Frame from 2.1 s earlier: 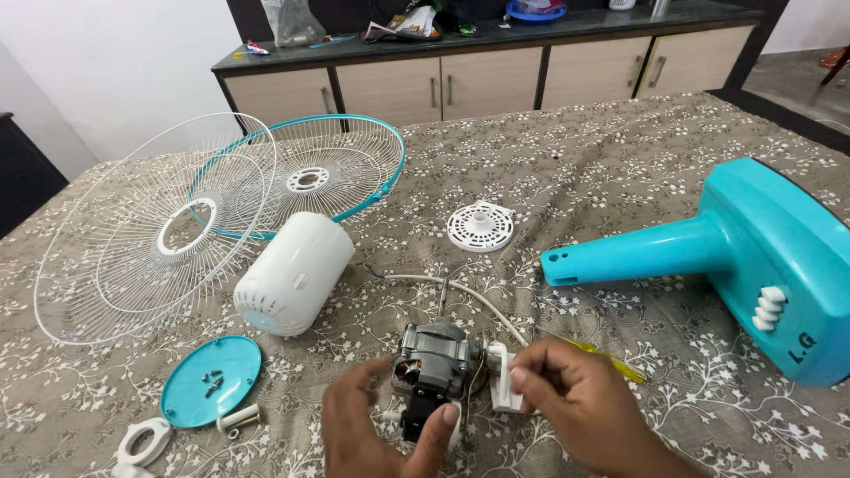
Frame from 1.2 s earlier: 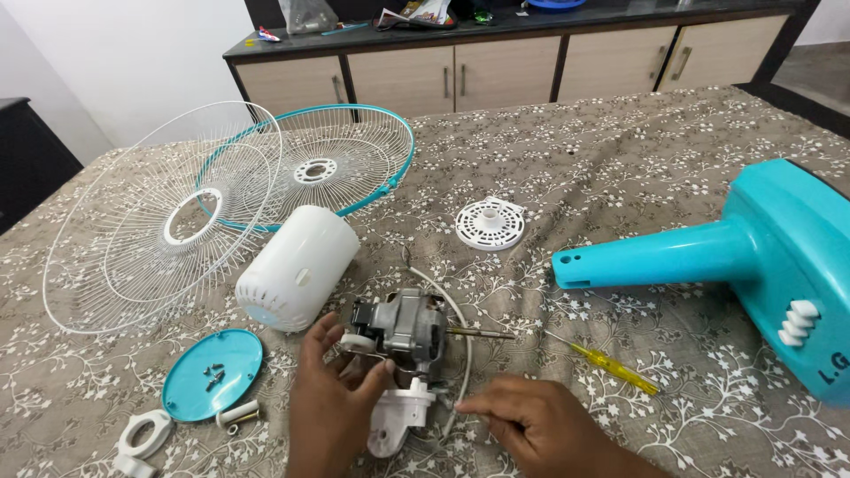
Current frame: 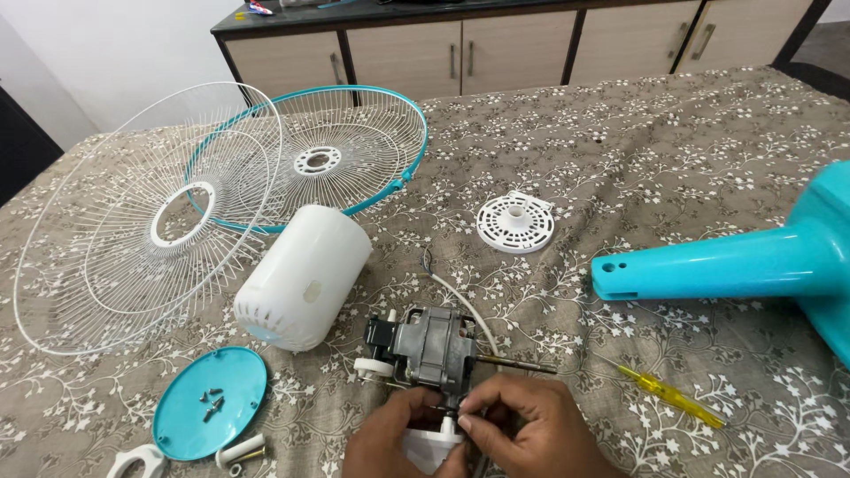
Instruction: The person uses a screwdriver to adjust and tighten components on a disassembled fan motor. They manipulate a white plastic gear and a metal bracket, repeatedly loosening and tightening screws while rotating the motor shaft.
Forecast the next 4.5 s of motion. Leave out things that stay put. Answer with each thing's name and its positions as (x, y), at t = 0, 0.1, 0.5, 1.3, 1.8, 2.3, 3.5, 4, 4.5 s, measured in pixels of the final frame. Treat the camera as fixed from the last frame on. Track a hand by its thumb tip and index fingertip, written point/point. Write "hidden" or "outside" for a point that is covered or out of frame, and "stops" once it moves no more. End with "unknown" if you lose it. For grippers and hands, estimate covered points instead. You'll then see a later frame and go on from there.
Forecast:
left hand: (466, 446)/(438, 394) (467, 449)/(432, 397) (447, 443)/(426, 390) (465, 429)/(427, 391) (459, 441)/(435, 398) (465, 434)/(436, 396) (450, 422)/(450, 393) (455, 414)/(454, 400) (459, 415)/(460, 402)
right hand: (468, 422)/(471, 414) (470, 421)/(473, 415) (472, 415)/(474, 411) (466, 409)/(465, 396) (466, 405)/(460, 396) (479, 403)/(465, 400) (477, 406)/(484, 384) (452, 452)/(495, 412) (476, 451)/(488, 432)

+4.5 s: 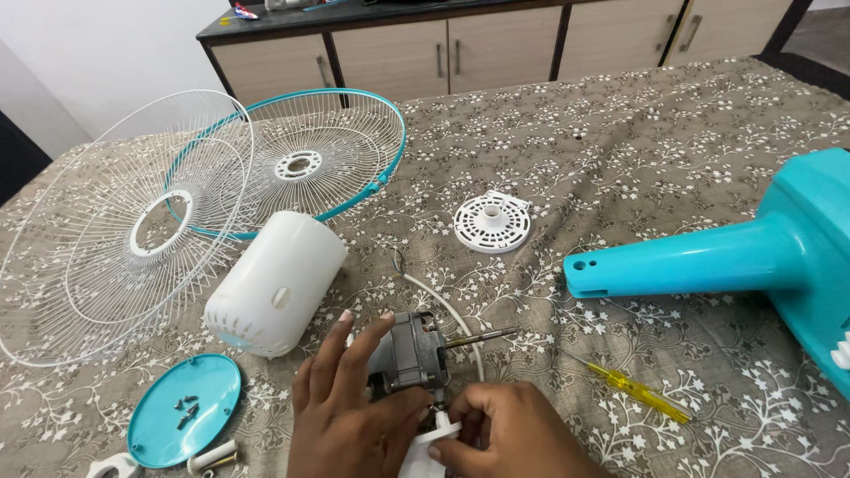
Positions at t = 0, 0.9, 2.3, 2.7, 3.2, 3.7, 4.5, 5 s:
yellow-handled screwdriver: (634, 389) (634, 389) (634, 389) (634, 389) (600, 369) outside outside (429, 472)
left hand: (421, 419)/(422, 405) (412, 413)/(405, 403) (403, 455)/(427, 433) (365, 466)/(331, 379) (376, 459)/(328, 387) (371, 462)/(323, 372) (361, 464)/(325, 377) (365, 464)/(324, 385)
right hand: (440, 453)/(455, 434) (451, 445)/(472, 424) (476, 437)/(479, 396) (474, 405)/(486, 369) (605, 398)/(620, 383) outside outside outside/(420, 477)

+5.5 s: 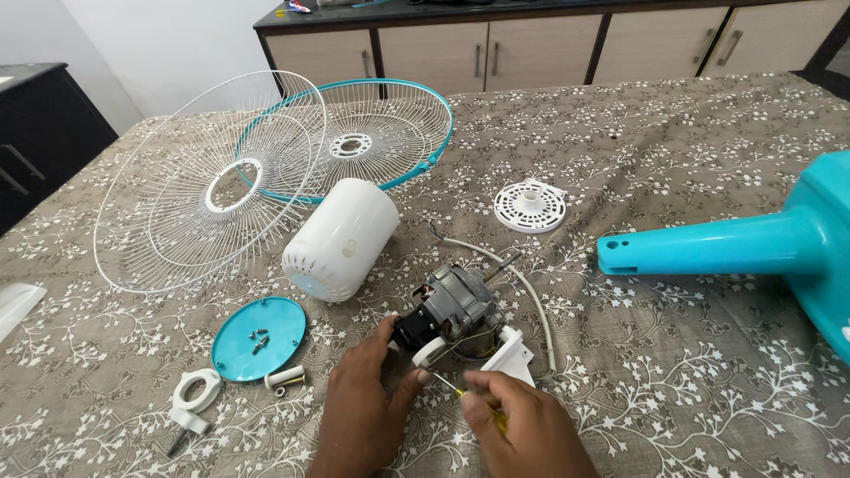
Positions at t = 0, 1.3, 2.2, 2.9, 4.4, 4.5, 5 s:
yellow-handled screwdriver: (489, 413) (481, 406) (470, 401) (479, 404) (452, 386) (453, 385) (486, 367)
right hand: (469, 397)/(466, 382) (459, 408)/(479, 378) (465, 398)/(481, 383) (462, 405)/(481, 376) (444, 390)/(449, 375) (444, 390)/(449, 373) (470, 376)/(476, 372)

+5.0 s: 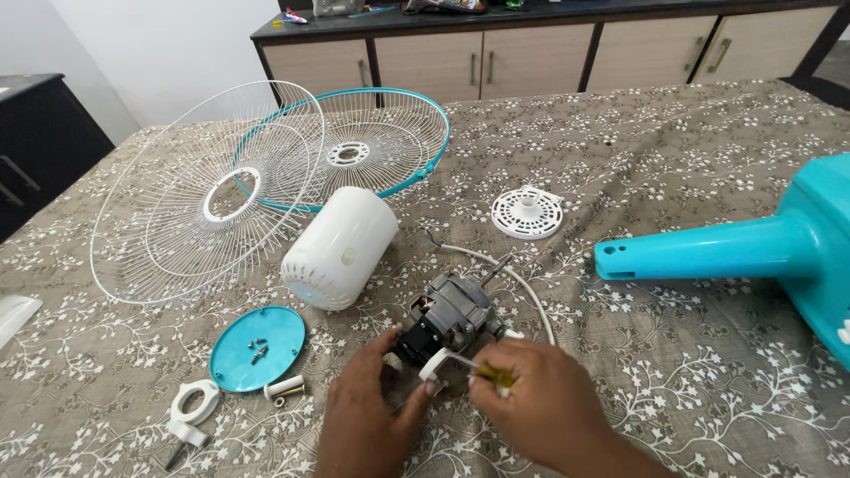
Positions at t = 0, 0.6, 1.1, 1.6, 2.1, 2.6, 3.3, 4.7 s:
yellow-handled screwdriver: (491, 373) (590, 324) (585, 331) (579, 351) (581, 361) (581, 367) (567, 363) (579, 330)
thin metal link strip: (467, 364) (467, 382) (451, 388) (509, 381) (514, 380) (510, 378) (522, 383) hidden
left hand: (429, 387)/(392, 326) (451, 411)/(450, 383) (418, 416)/(428, 386) (471, 396)/(466, 391) (473, 393)/(466, 384) (474, 389)/(466, 381) (518, 401)/(506, 367) (512, 341)/(512, 320)
right hand: (474, 382)/(481, 378) (561, 329)/(563, 322) (557, 336)/(557, 329) (545, 361)/(538, 344) (546, 371)/(537, 359) (545, 372)/(527, 363) (533, 382)/(526, 378) (547, 333)/(548, 333)

